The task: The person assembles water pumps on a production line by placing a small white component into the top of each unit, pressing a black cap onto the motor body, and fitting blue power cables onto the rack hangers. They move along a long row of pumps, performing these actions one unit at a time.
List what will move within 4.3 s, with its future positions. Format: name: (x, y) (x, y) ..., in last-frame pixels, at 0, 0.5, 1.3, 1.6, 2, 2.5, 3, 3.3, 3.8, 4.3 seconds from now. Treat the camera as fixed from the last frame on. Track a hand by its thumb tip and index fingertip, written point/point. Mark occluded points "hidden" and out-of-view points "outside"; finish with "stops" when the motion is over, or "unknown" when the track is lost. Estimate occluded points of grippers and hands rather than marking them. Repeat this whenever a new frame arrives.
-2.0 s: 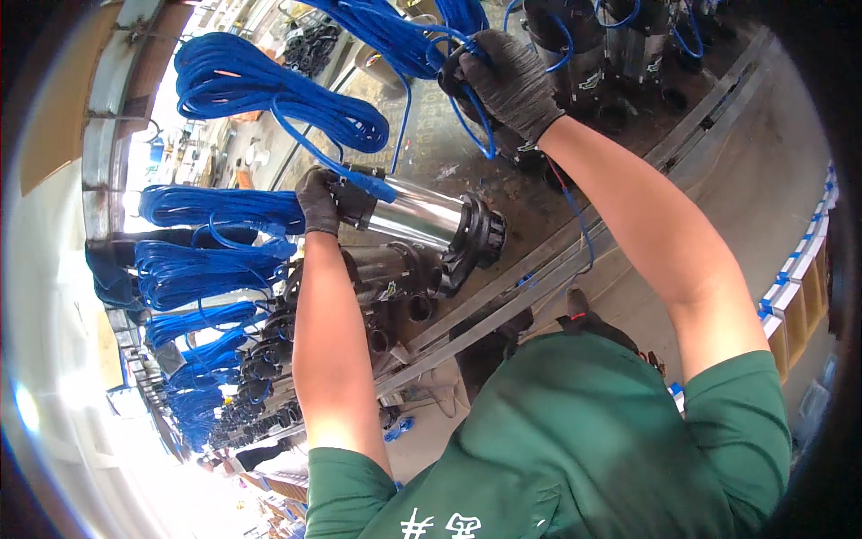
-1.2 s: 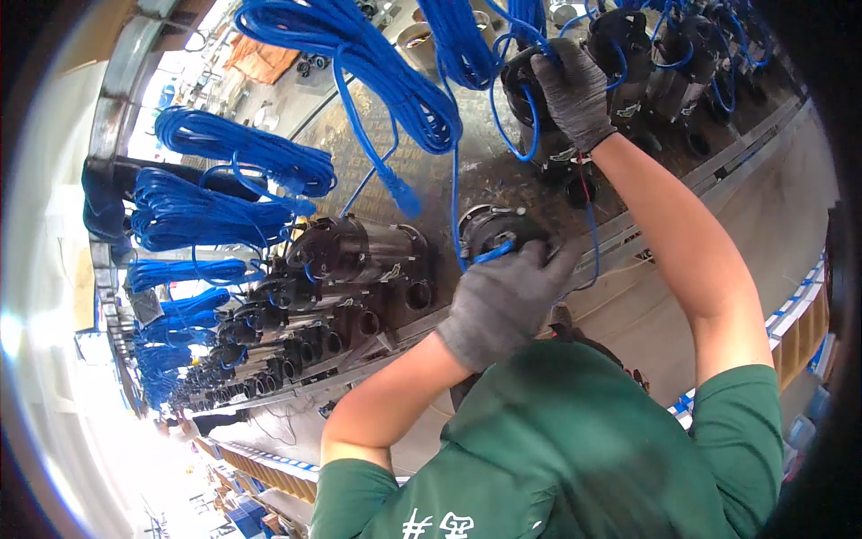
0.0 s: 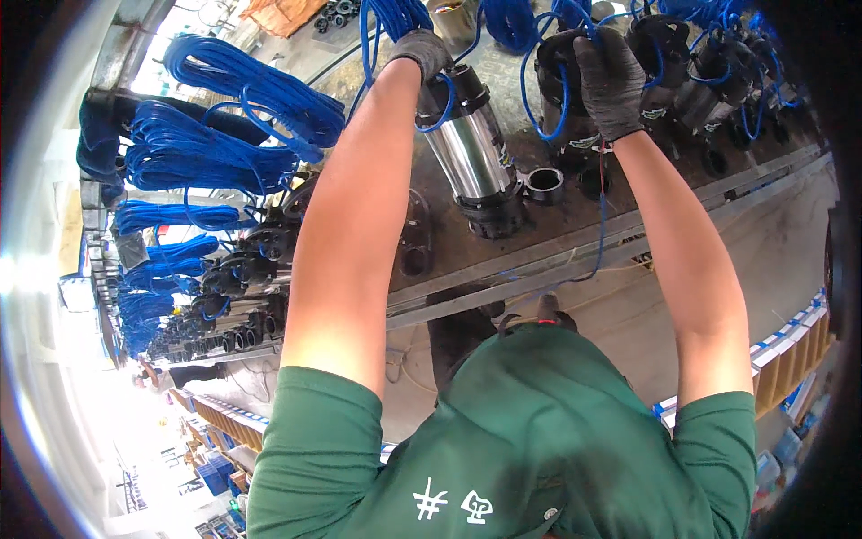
steel and black water pump: (470, 148) (473, 152) (460, 190) (436, 204) (436, 211) (419, 194) (428, 196) (420, 193) (431, 191) (428, 180)
coiled blue power cable with plug: (509, 22) (515, 40) outside outside outside outside outside outside outside (508, 39)
left hand: (428, 62)/(433, 59) (443, 53)/(448, 41) (446, 117)/(450, 109) (409, 155)/(405, 139) (412, 179)/(401, 163) (498, 256)/(500, 232) (505, 268)/(500, 259) (503, 260)/(496, 250) (515, 241)/(517, 229) (517, 236)/(519, 226)
right hand: (571, 43)/(579, 36) (569, 42)/(579, 35) (572, 43)/(576, 28) (573, 38)/(575, 28) (574, 42)/(576, 28) (566, 45)/(573, 30) (565, 45)/(570, 28) (559, 42)/(565, 25) (569, 40)/(576, 24) (562, 34)/(572, 20)

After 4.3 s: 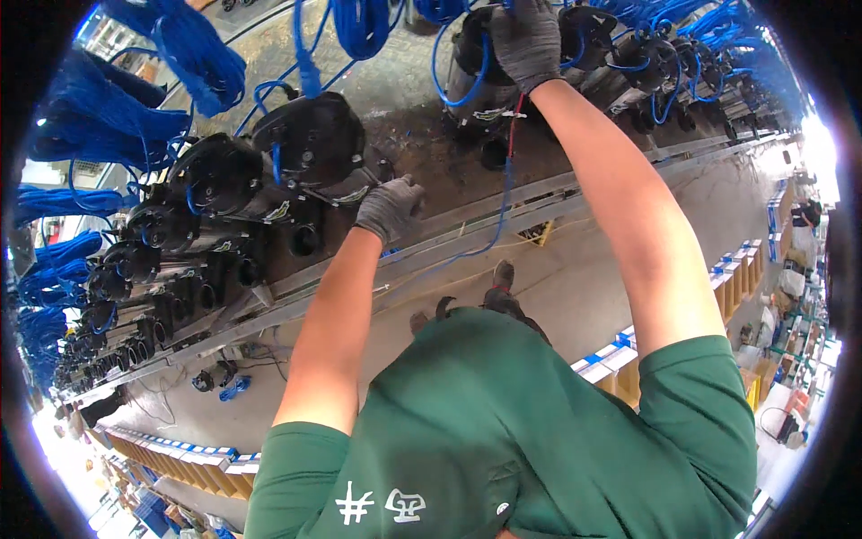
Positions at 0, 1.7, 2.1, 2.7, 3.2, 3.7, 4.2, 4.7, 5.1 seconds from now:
steel and black water pump: (323, 151) (317, 172) (394, 68) stops
steel and black water pump: (485, 81) (485, 81) (493, 67) (481, 79) (502, 72) (495, 85) (513, 95) (479, 80) (448, 73)
red and blue test lead: (508, 182) (560, 175) (586, 135) (578, 117) (573, 124) (564, 138) (580, 133) (575, 138) (574, 142)
coiled blue power cable with plug: (438, 8) outside outside stops
left hand: (413, 210)/(414, 200) (410, 216)/(403, 207) (501, 91)/(506, 69) (537, 40)/(520, 30) (532, 31)/(520, 19) (526, 32)/(512, 26) (532, 68)/(537, 55) outside outside
right hand: (493, 12)/(506, 1) (549, 53)/(539, 49) outside outside (567, 10)/outside (553, 18)/(559, 11) (581, 22)/(593, 16) (575, 21)/(585, 9) (576, 18)/(583, 12)

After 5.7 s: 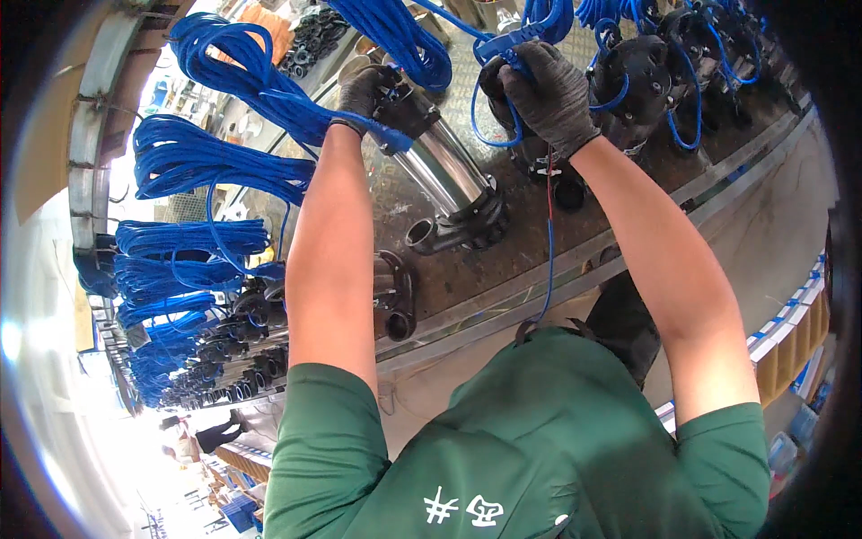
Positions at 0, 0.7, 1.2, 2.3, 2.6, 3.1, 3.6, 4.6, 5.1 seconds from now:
steel and black water pump: (438, 164) (437, 165) (436, 172) (451, 218) (453, 214) (447, 234) (386, 285) (434, 234) (424, 239)
red and blue test lead: (551, 236) (545, 237) (545, 235) (547, 238) (545, 237) (547, 242) (562, 229) (558, 238) (473, 296)
coiled blue power cable with plug: (397, 38) hidden hidden hidden hidden hidden (427, 13) hidden hidden
left hand: (380, 74)/(388, 73) (383, 79)/(386, 77) (391, 85)/(390, 85) (431, 131)/(435, 114) (427, 122)/(430, 105) (429, 165)/(436, 142) (372, 267)/(338, 256) (469, 270)/(406, 252) (467, 257)/(393, 251)
right hand: (502, 72)/(512, 52) (499, 62)/(507, 47) (500, 64)/(509, 47) (504, 63)/(513, 43) (500, 63)/(510, 42) (497, 62)/(506, 40) (532, 49)/(531, 30) (520, 66)/(515, 52) (408, 182)/(401, 168)

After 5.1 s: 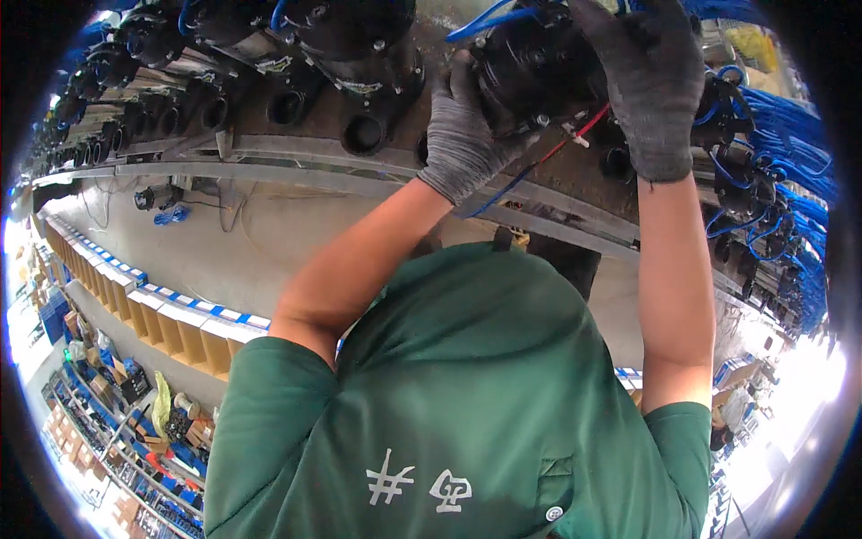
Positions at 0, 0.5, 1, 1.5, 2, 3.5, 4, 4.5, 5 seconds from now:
steel and black water pump: (532, 78) (549, 37) (541, 44) (543, 47) (558, 46) (497, 88) (497, 79) (510, 85) (506, 80)
red and blue test lead: (525, 172) (534, 126) (540, 121) (548, 120) (560, 144) (633, 231) (593, 216) (622, 202) (618, 203)
left hand: (533, 130)/(482, 54) (549, 55)/(497, 10) (550, 51)/(515, 19) (538, 44)/(518, 18) (533, 67)/(514, 19) (495, 127)/(464, 83) (501, 141)/(516, 135) (581, 80)/(599, 59) (577, 83)/(604, 61)
right hand: (599, 36)/(601, 21) outside outside outside outside (723, 140)/(704, 117) (687, 116)/(679, 105) (773, 144)/(755, 130) (770, 183)/(761, 159)

